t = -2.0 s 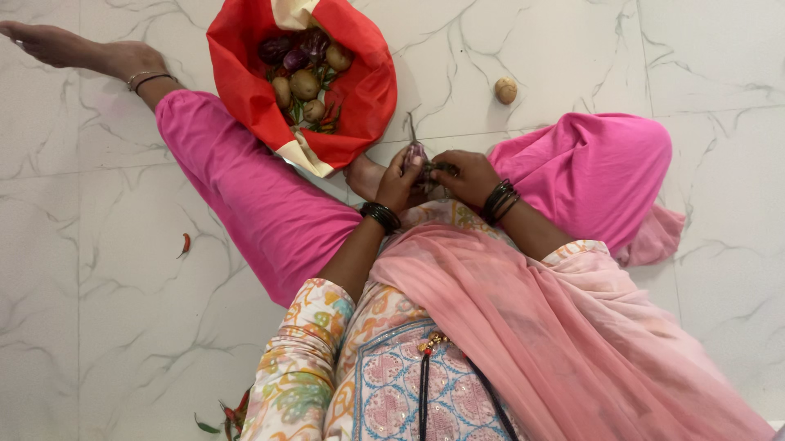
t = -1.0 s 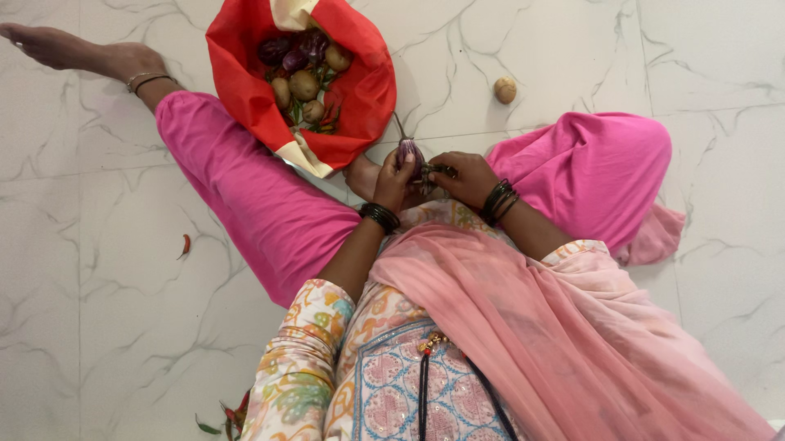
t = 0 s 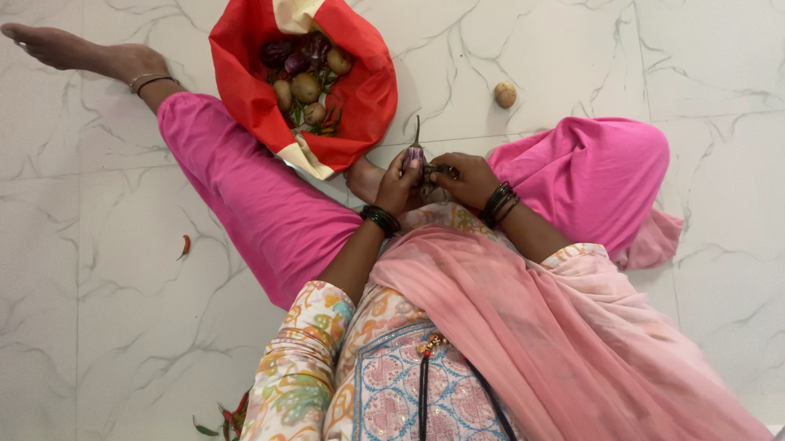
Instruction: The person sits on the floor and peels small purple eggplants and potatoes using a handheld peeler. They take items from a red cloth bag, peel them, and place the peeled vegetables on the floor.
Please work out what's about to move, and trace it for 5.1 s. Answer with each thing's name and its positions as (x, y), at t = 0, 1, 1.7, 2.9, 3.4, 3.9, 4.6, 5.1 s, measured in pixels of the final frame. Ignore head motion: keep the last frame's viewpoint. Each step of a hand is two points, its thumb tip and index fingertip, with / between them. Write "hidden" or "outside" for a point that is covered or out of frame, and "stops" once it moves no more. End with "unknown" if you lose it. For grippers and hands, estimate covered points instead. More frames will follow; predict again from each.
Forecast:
small purple eggplant with long stem: (413, 160) (413, 166) (442, 140) (482, 81) (475, 80) (462, 74) stops
small brown potato: (314, 114) (314, 114) (314, 114) (321, 122) (318, 115) (430, 145) (422, 174) (417, 171)
small dark green handheld peeler: (442, 169) (441, 167) (464, 145) hidden hidden (446, 124) (431, 158) (430, 152)
left hand: (415, 161)/(417, 149) (415, 166)/(418, 155) (423, 156)/(414, 131) (344, 132)/(330, 123) (326, 107)/(311, 104) (425, 148)/(421, 130) (420, 170)/(417, 158) (417, 169)/(413, 156)
right hand: (435, 177)/(434, 164) (436, 174)/(436, 161) (438, 158)/(447, 131) (477, 100)/(481, 70) (491, 79)/(489, 60) (434, 129)/(435, 102) (430, 166)/(426, 154) (428, 159)/(425, 148)

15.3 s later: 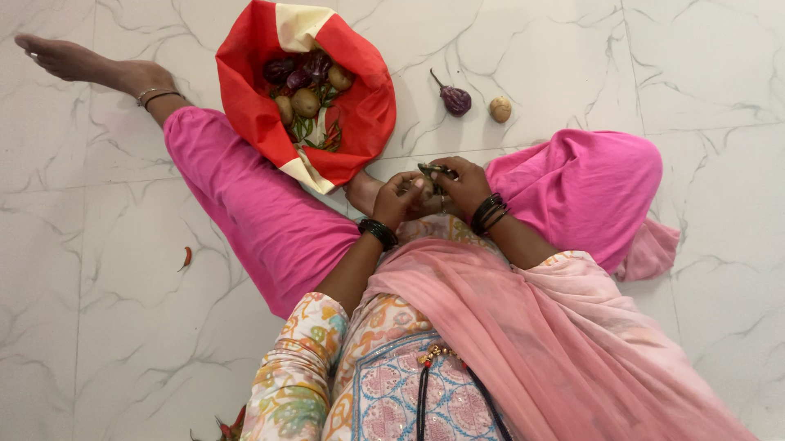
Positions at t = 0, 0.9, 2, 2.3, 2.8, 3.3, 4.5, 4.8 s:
small brown potato: (421, 186) (407, 177) (408, 175) (413, 181) (411, 177) (410, 179) (413, 183) (415, 184)
left hand: (418, 183)/(419, 176) (404, 174)/(406, 165) (404, 175)/(401, 164) (409, 178)/(405, 169) (407, 178)/(406, 165) (406, 176)/(406, 164) (409, 178)/(410, 168) (411, 177)/(415, 172)

